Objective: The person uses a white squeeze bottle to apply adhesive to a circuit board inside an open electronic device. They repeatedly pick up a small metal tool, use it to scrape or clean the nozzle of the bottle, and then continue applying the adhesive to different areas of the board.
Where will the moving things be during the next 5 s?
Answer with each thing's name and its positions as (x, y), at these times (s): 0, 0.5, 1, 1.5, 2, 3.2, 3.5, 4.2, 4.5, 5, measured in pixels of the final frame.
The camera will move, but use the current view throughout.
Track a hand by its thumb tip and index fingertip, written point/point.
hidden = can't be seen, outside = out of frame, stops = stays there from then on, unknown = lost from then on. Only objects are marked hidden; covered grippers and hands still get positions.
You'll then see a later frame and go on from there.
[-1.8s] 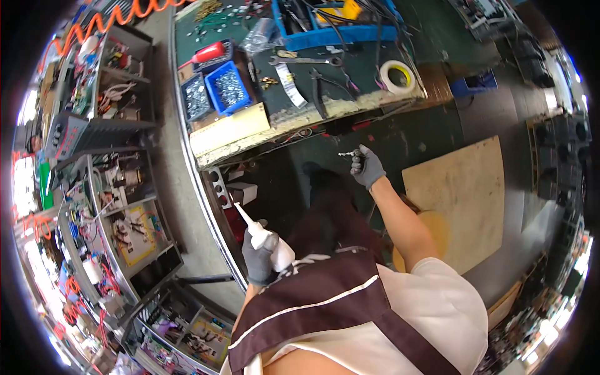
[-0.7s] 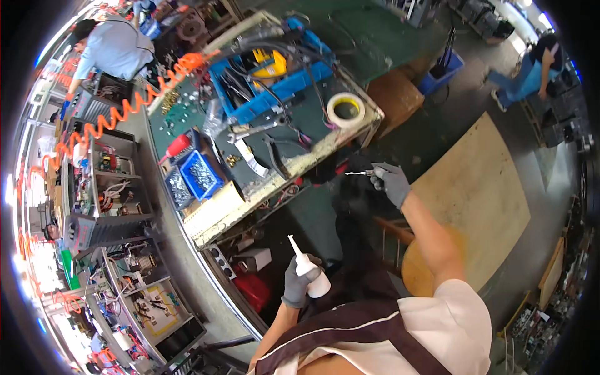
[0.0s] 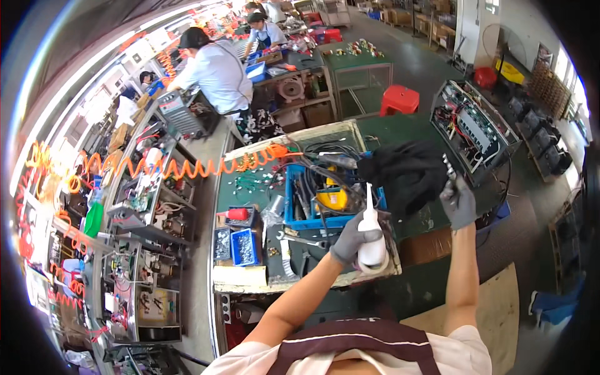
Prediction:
white squeeze bottle: (371, 239) (403, 212) (407, 216) (410, 219) (380, 226) (180, 355) (133, 361) outside stops
small metal tool: (450, 171) (417, 203) (418, 217) (447, 227) (410, 204) hidden hidden hidden hidden hidden
black cloth: (407, 173) (399, 189) (397, 199) (397, 199) (397, 199) hidden hidden hidden hidden hidden
left hand: (376, 235)/(377, 215) (407, 205)/(404, 200) (414, 213)/(413, 206) (417, 218)/(415, 211) (386, 219)/(382, 211) outside outside outside/(119, 369) stops
right hand: (453, 176)/(447, 174) (418, 202)/(421, 203) (416, 215)/(417, 217) (451, 226)/(450, 228) (414, 211)/(421, 201) (176, 354)/(177, 345) (136, 364)/(125, 347) outside outside outside

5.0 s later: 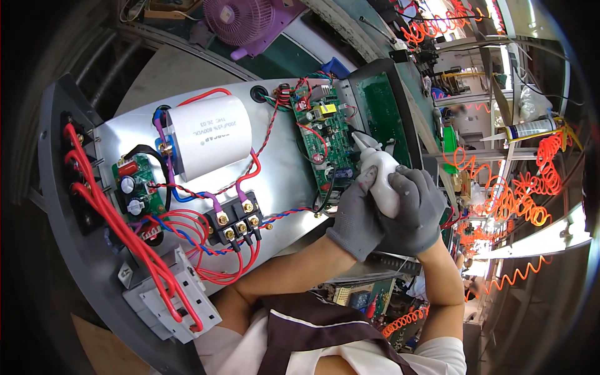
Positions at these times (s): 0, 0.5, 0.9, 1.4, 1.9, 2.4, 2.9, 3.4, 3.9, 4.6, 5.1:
white squeeze bottle: (382, 180) (379, 177) (378, 176) (376, 176) (403, 206) (371, 275) (356, 287) (359, 280) (368, 256) (378, 229) (382, 244)
left hand: (368, 170)/(389, 163) (364, 166)/(386, 157) (363, 165)/(385, 156) (362, 166)/(384, 158) (403, 208)/(411, 204) (381, 285)/(375, 266) (362, 296)/(361, 279) (365, 287)/(363, 271) (378, 262)/(374, 249) (387, 230)/(382, 222) (391, 246)/(388, 235)
right hand: (386, 195)/(395, 177) (385, 194)/(389, 177) (384, 194)/(387, 177) (384, 199)/(385, 180) (396, 225)/(428, 218) (362, 292)/(369, 267) (346, 306)/(351, 278) (351, 299)/(354, 271) (360, 278)/(361, 249) (375, 249)/(370, 229) (378, 264)/(374, 236)

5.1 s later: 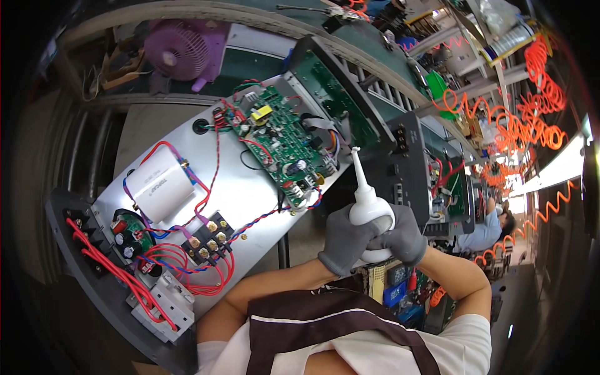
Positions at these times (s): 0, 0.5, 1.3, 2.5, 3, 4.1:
white squeeze bottle: (371, 220) (356, 286) (145, 321) (126, 258) (112, 310) (277, 175)
left hand: (382, 221)/(378, 209) (370, 291)/(361, 276) (147, 320)/(142, 309) (123, 257)/(130, 261) (117, 319)/(106, 305) (280, 148)/(274, 165)
right hand: (370, 244)/(362, 215) (356, 308)/(347, 281) (155, 339)/(143, 312) (125, 263)/(127, 262) (119, 331)/(111, 296) (293, 158)/(287, 191)

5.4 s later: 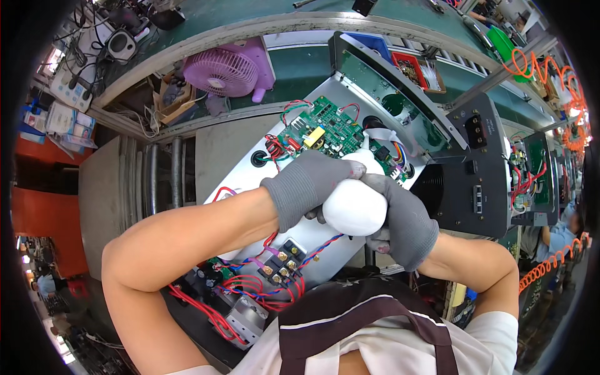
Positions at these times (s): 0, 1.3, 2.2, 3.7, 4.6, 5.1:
white squeeze bottle: (356, 197) (354, 201) (356, 213) outside (486, 281) hidden
left hand: (357, 167)/(345, 188) (347, 160)/(343, 176) (354, 175)/(342, 185) (402, 329)/(395, 310) (447, 275)/(444, 269) (287, 310)/(287, 306)
right hand: (366, 176)/(352, 191) (361, 172)/(347, 191) (360, 182)/(345, 202) (402, 327)/(392, 303) (479, 280)/(479, 279) (483, 275)/(487, 272)

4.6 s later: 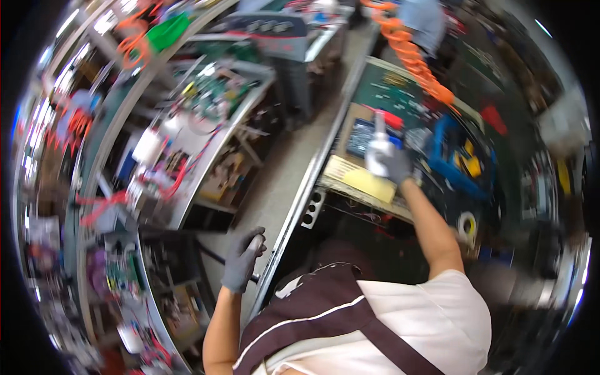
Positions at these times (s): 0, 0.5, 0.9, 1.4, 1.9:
white squeeze bottle: (380, 153) hidden hidden hidden (365, 226)
left hand: (261, 237)/(265, 231) (253, 350)/(257, 347) outside/(230, 373) outside (132, 365)/(128, 343)
right hand: (379, 158)/(386, 153) (391, 142)/(392, 135) (178, 213)/(173, 197) (138, 206)/(149, 199) (141, 240)/(146, 224)

